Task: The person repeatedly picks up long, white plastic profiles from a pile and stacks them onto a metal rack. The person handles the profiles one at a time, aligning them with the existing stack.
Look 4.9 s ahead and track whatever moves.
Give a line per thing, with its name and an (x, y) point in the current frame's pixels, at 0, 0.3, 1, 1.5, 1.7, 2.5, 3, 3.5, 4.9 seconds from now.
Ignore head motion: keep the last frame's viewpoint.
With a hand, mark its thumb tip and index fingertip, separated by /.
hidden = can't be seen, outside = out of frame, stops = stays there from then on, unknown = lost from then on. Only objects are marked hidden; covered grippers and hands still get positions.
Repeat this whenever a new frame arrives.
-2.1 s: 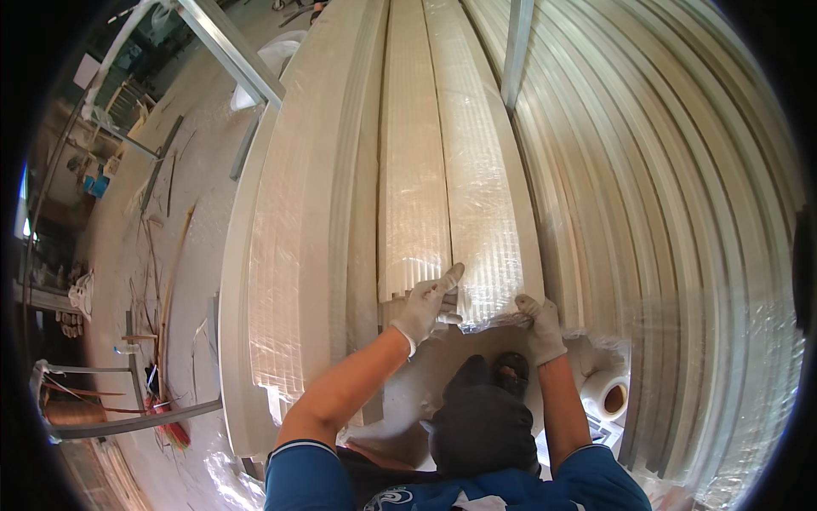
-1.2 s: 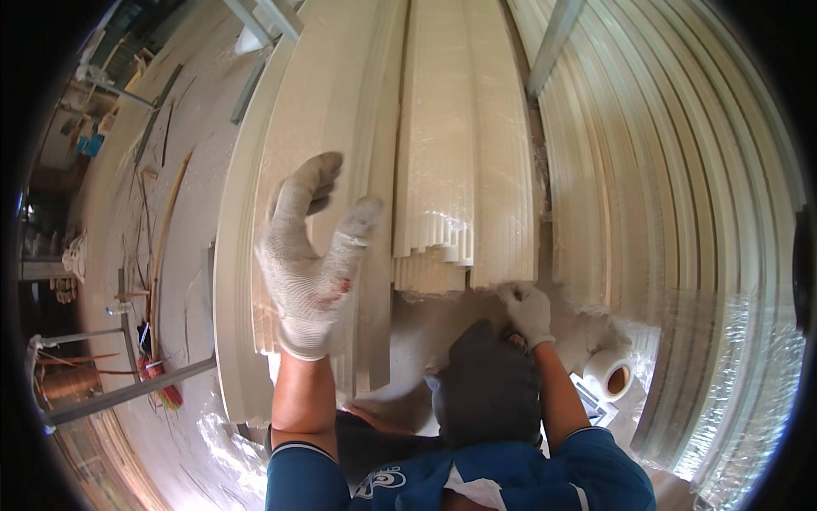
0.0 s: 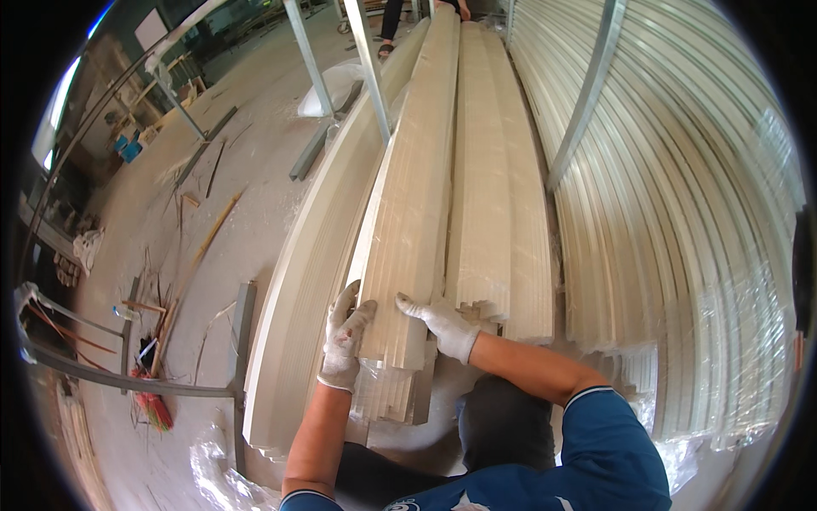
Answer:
plastic-wrapped bundle of white profiles: (481, 172) (481, 172) (481, 172) (481, 172) (481, 172) (476, 236) (480, 197) (481, 197) (529, 257)
plastic-wrapped bundle of white profiles: (412, 192) (408, 192) (375, 234) (358, 280) (350, 269) (363, 215) stops
left hand: (367, 304)/(359, 283) (357, 300)/(359, 281) (458, 321)/(437, 272) (395, 301)/(384, 274) (397, 303)/(388, 273) (459, 322)/(438, 309) (453, 303)/(443, 302) (430, 295)/(440, 300) (507, 297)/(491, 312)
right hand: (397, 295)/(397, 306) (393, 297)/(394, 298) (394, 334)/(388, 303) (414, 333)/(393, 321) (414, 332)/(397, 325) (484, 319)/(496, 321) (482, 310)/(488, 304) (486, 306)/(484, 297) (535, 320)/(554, 322)

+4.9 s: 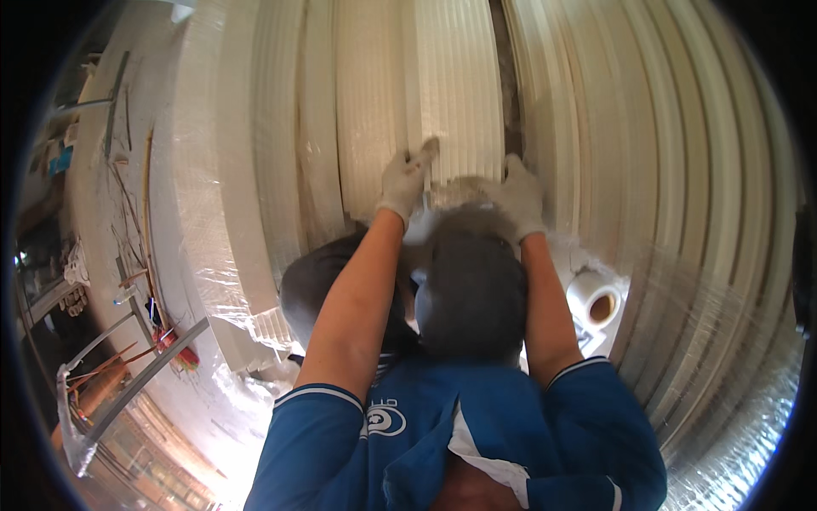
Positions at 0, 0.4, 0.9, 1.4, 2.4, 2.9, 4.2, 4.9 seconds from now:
plastic-wrapped bundle of white profiles: (460, 89) (451, 13) outside (458, 35) outside outside (451, 8) (451, 8)
plastic-wrapped bundle of white profiles: (220, 153) (220, 153) (220, 153) (220, 153) (220, 153) (220, 153) (220, 153) (231, 99)
left hand: (432, 147)/(423, 161) (446, 153)/(422, 158) (448, 150)/(430, 165) (388, 110)/(387, 102) (398, 146)/(379, 145) (398, 148)/(380, 150) (328, 95)/(302, 63) (206, 268)/(224, 290)
right hand: (471, 180)/(504, 177) (482, 187)/(513, 181) (487, 185)/(514, 180) (490, 183)/(517, 179) (494, 184)/(521, 181) (495, 185)/(521, 181) (477, 127)/(495, 94) (244, 239)/(251, 216)

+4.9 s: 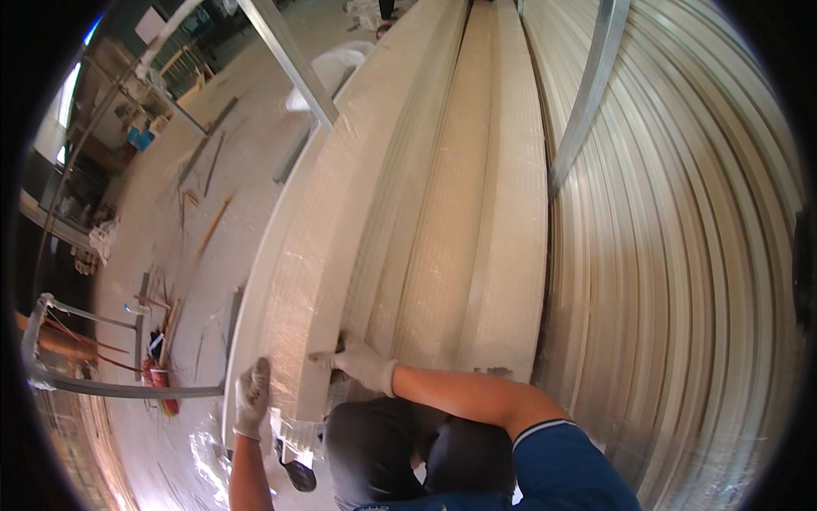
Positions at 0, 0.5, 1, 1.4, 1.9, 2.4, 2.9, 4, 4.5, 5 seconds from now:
plastic-wrapped bundle of white profiles: (325, 230) (340, 251) (334, 251) (327, 271) (334, 235) (338, 227) (335, 232) (311, 292) (309, 284) (340, 228)
left hand: (262, 360)/(266, 384) (257, 356)/(278, 364) (259, 349)/(273, 365) (252, 360)/(260, 351) (256, 359)/(260, 387) (263, 365)/(270, 366) (258, 355)/(272, 382) (251, 384)/(255, 368) (252, 376)/(253, 359) (258, 347)/(279, 368)
right hand: (309, 356)/(314, 339) (297, 361)/(308, 351) (288, 355)/(301, 341) (448, 397)/(441, 408) (536, 378)/(515, 354) (534, 375)/(512, 358) (533, 365)/(509, 339) (545, 322)/(523, 308) (474, 340)/(467, 345) (303, 363)/(310, 357)

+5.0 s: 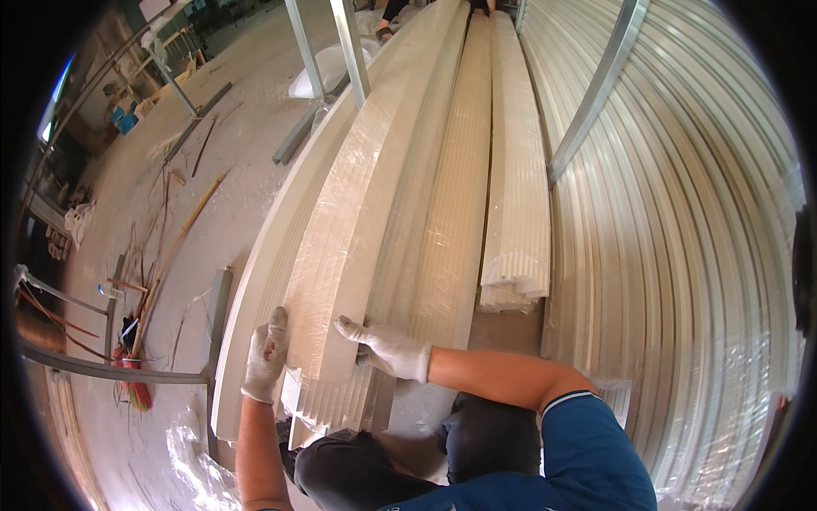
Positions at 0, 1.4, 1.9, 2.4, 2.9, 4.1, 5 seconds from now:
plastic-wrapped bundle of white profiles: (351, 204) (346, 208) (354, 191) (337, 211) (340, 210) (358, 194) (463, 180)
left hand: (277, 309)/(294, 337) (262, 327)/(274, 327) (269, 319)/(275, 349) (257, 327)/(269, 339) (262, 329)/(270, 324) (281, 318)/(297, 311) (416, 320)/(404, 299)
right hand: (339, 318)/(332, 321) (511, 305)/(506, 306) (507, 301)/(503, 301) (508, 303)/(504, 303) (441, 335)/(438, 338) (324, 325)/(320, 321) (455, 301)/(442, 298)

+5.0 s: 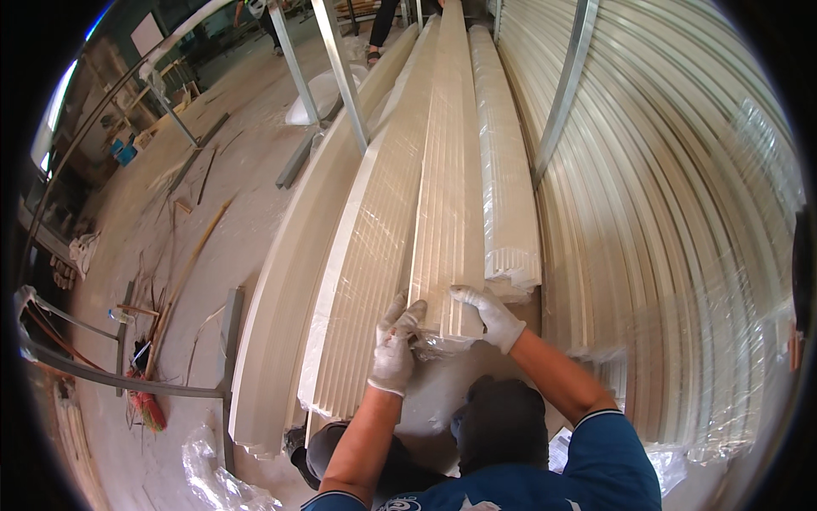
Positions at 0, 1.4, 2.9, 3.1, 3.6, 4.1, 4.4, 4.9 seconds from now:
plastic-wrapped bundle of white profiles: (451, 185) (521, 193) (501, 173) stops
plastic-wrapped bundle of white ribbed profiles: (370, 236) (370, 236) (370, 236) (370, 236) (337, 317) (349, 289) (361, 258) (354, 273)
left hand: (418, 307)/(407, 294) (519, 255)/(505, 248) (361, 278)/(349, 258) (317, 341)/(298, 321) (308, 371)/(319, 359) (305, 373)/(317, 364) (312, 367)/(327, 357) (303, 354)/(328, 345)
right hand: (453, 290)/(441, 291) (541, 242)/(531, 243) (452, 270)/(463, 267) (400, 335)/(412, 334) (376, 356)/(383, 359) (373, 352)/(379, 357) (405, 357)/(406, 353) (381, 349)/(385, 340)

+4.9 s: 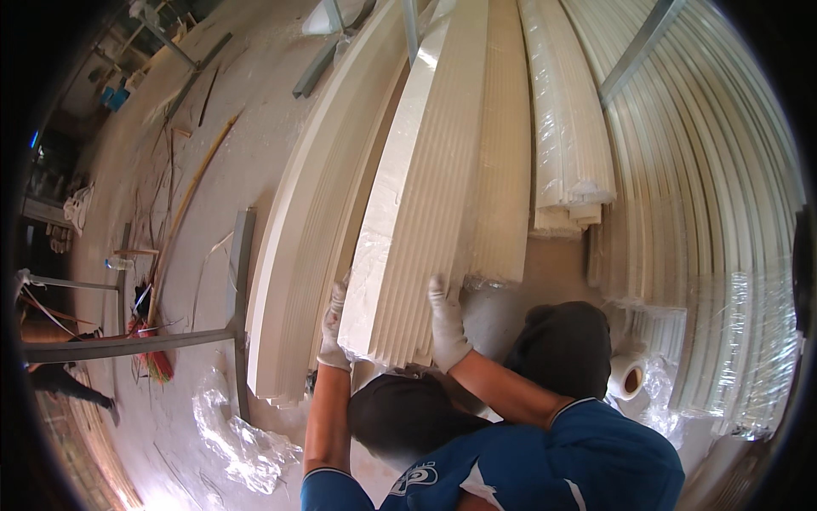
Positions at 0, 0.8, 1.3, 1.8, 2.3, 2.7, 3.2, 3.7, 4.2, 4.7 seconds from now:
plastic-wrapped bundle of white ribbed profiles: (421, 185) (511, 144) (537, 143) (520, 155) (511, 164) (505, 139) stops
narrow cream plastic channel profile: (414, 173) (414, 173) (414, 173) (414, 173) (414, 173) (414, 173) (391, 206) (394, 222) (413, 196) (443, 210)
left hand: (339, 286)/(367, 272) (433, 272)/(446, 276) (504, 237)/(482, 237) (493, 260)/(470, 254) (419, 229)/(405, 217) (349, 321)/(350, 295) (351, 381)/(365, 349) (359, 377)/(368, 371) (379, 394)/(371, 376) (382, 402)/(389, 366)
right hand: (436, 279)/(434, 267) (494, 270)/(501, 256) (523, 231)/(536, 230) (521, 234)/(533, 231) (521, 234)/(539, 230) (422, 287)/(428, 274) (392, 307)/(399, 292) (395, 308)/(396, 295) (420, 218)/(382, 239) (437, 219)/(410, 215)

